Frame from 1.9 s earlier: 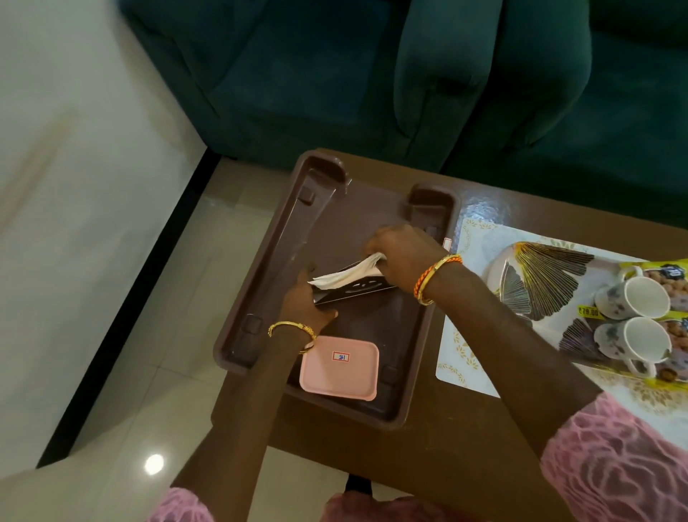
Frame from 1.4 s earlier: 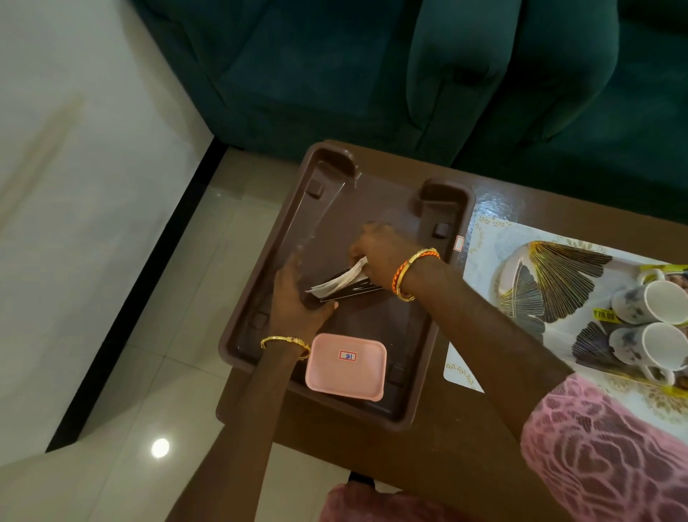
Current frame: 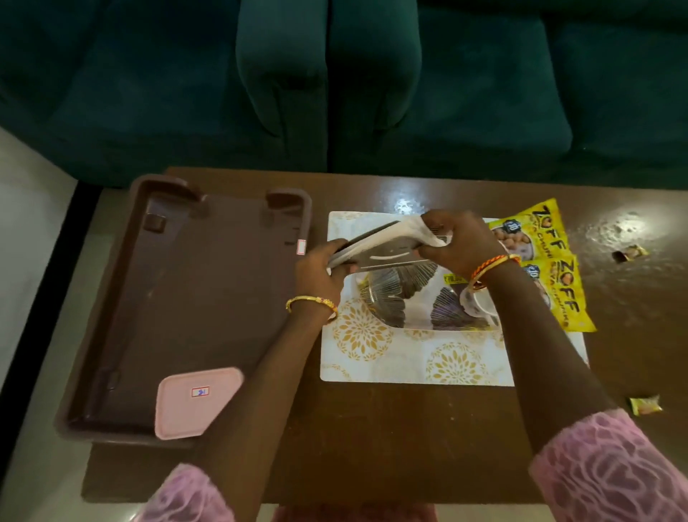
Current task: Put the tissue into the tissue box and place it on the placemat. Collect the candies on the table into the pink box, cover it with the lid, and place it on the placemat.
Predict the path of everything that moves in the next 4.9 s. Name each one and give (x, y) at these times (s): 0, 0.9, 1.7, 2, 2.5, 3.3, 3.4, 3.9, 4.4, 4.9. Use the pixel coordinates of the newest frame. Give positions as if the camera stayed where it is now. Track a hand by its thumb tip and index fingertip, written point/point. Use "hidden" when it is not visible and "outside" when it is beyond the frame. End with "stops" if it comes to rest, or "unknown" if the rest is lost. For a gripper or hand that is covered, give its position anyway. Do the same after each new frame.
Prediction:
white paper tissues: (389, 235) (429, 228) (422, 222) stops
metal tissue holder: (387, 256) (429, 244) stops
pink lid: (198, 403) (198, 403) (198, 403) (198, 403) (202, 405) (337, 372) (368, 389) (506, 413) (597, 405) outside
clear plastic box: (201, 406) (201, 406) (201, 406) (201, 406) (205, 409) (336, 375) (366, 391) (494, 414) (582, 406) (581, 407)
left hand: (352, 266)/(347, 244) (395, 248)/(387, 227) (367, 288)/(364, 284) (272, 354)/(263, 345) (166, 402)/(165, 398) (287, 354)/(341, 352) (320, 353)/(373, 354) (460, 367)/(506, 391) (547, 356)/(579, 385) (570, 358)/(597, 396)
right hand: (415, 251)/(414, 230) (455, 237)/(454, 218) (450, 272)/(438, 281) (329, 312)/(324, 318) (223, 385)/(231, 364) (387, 387)/(386, 373) (413, 399)/(411, 385) (514, 465)/(524, 439) (614, 452)/(603, 428) outside

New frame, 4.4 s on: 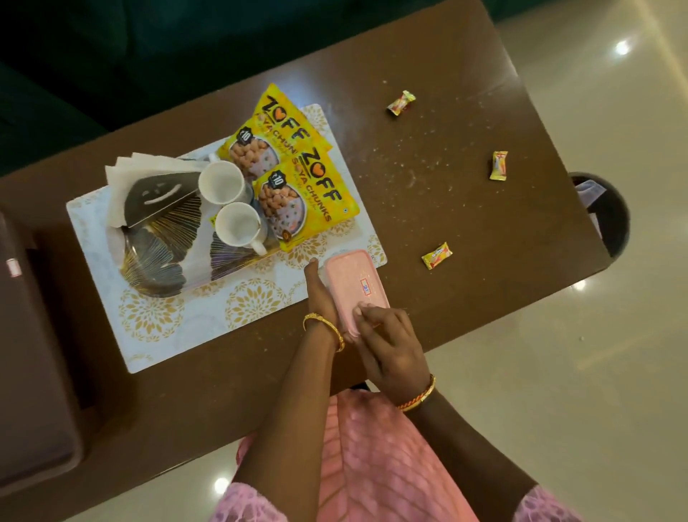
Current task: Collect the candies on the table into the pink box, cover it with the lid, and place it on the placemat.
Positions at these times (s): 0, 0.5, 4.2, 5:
pink lid: (356, 288) (472, 256) (485, 249) (489, 237)
clear plastic box: (351, 293) (365, 291) (397, 208) (407, 240)
yellow wrapped candy: (401, 103) (401, 103) (406, 127) (404, 221)
yellow wrapped candy: (436, 255) (436, 255) (399, 219) (404, 250)
yellow wrapped candy: (499, 165) (499, 165) (400, 220) (411, 251)
left hand: (318, 259)/(362, 270) (342, 250)/(381, 272) (368, 180)/(396, 181) (382, 206)/(412, 215)
right hand: (360, 329)/(359, 308) (497, 286)/(484, 281) (410, 118)/(417, 107) (459, 241)/(499, 213)

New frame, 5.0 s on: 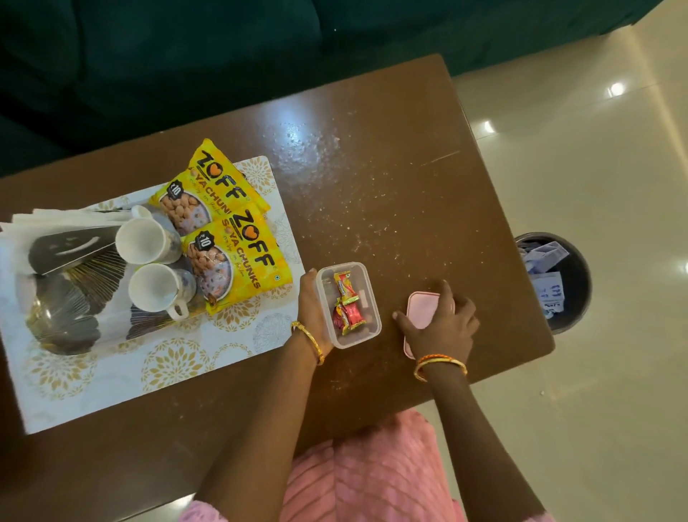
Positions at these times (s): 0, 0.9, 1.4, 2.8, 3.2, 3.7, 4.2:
pink lid: (425, 319) (363, 331) (352, 338) (300, 397) (210, 439) (26, 374) (30, 322)
clear plastic box: (348, 305) (343, 335) (344, 338) (305, 388) (228, 420) (75, 353) (82, 318)
left hand: (322, 271)/(355, 281) (319, 299)/(358, 304) (315, 299)/(353, 310) (266, 374)/(284, 371) (183, 406)/(203, 420) (26, 352)/(55, 348) (45, 324)/(47, 313)
right hand: (400, 313)/(444, 287) (346, 353)/(369, 341) (338, 362)/(345, 332) (320, 376)/(326, 360) (237, 412)/(249, 379) (114, 347)/(123, 341) (111, 319)/(117, 308)

